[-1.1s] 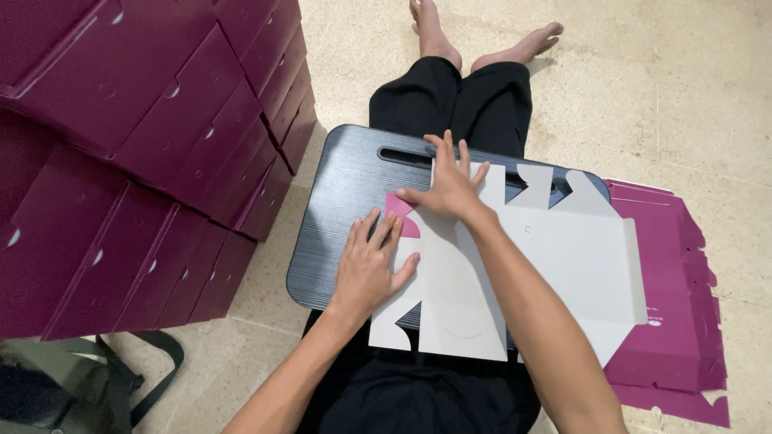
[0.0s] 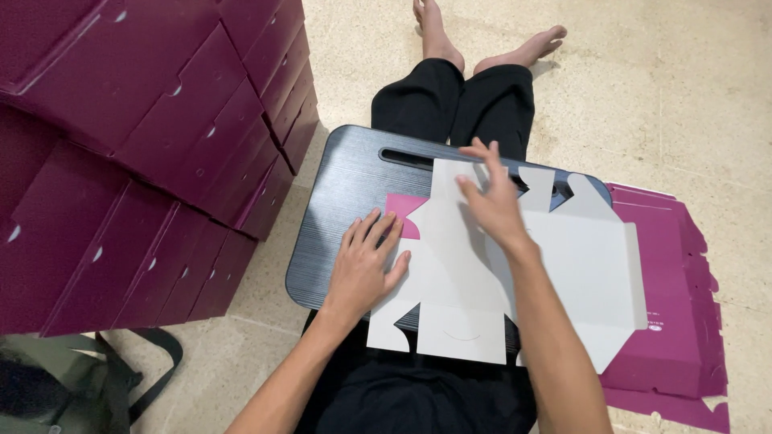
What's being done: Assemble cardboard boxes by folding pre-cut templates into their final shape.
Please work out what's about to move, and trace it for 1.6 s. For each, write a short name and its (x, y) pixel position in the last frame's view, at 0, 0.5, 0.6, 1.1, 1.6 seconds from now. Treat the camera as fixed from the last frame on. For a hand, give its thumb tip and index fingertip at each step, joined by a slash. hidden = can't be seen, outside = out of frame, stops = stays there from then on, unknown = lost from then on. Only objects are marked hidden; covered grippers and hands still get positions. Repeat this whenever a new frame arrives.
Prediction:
left hand: (409, 253)/(402, 223) (410, 274)/(417, 254) (415, 263)/(418, 235) (444, 247)/(442, 204) (451, 325)/(469, 306)
right hand: (459, 182)/(459, 152) (510, 309)/(523, 267) (510, 307)/(522, 267) (512, 308)/(526, 269) (575, 305)/(562, 286)

